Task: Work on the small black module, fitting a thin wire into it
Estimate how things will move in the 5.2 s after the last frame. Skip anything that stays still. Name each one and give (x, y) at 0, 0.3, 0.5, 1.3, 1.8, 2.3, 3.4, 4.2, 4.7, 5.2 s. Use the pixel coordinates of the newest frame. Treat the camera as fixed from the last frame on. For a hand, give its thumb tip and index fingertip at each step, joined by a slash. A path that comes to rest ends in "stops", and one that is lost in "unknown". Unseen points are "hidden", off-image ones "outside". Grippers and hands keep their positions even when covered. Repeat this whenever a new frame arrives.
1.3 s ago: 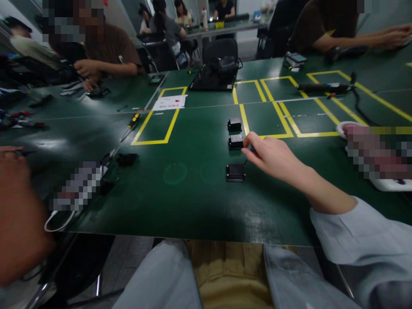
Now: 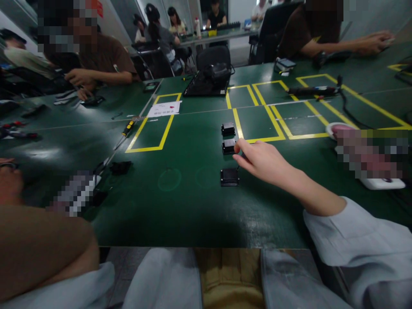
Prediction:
right hand: (236, 156)/(237, 153) (236, 156)/(237, 152) (235, 156)/(236, 152) (237, 154)/(237, 152) (238, 154)/(238, 152) (239, 153)/(239, 151) stops

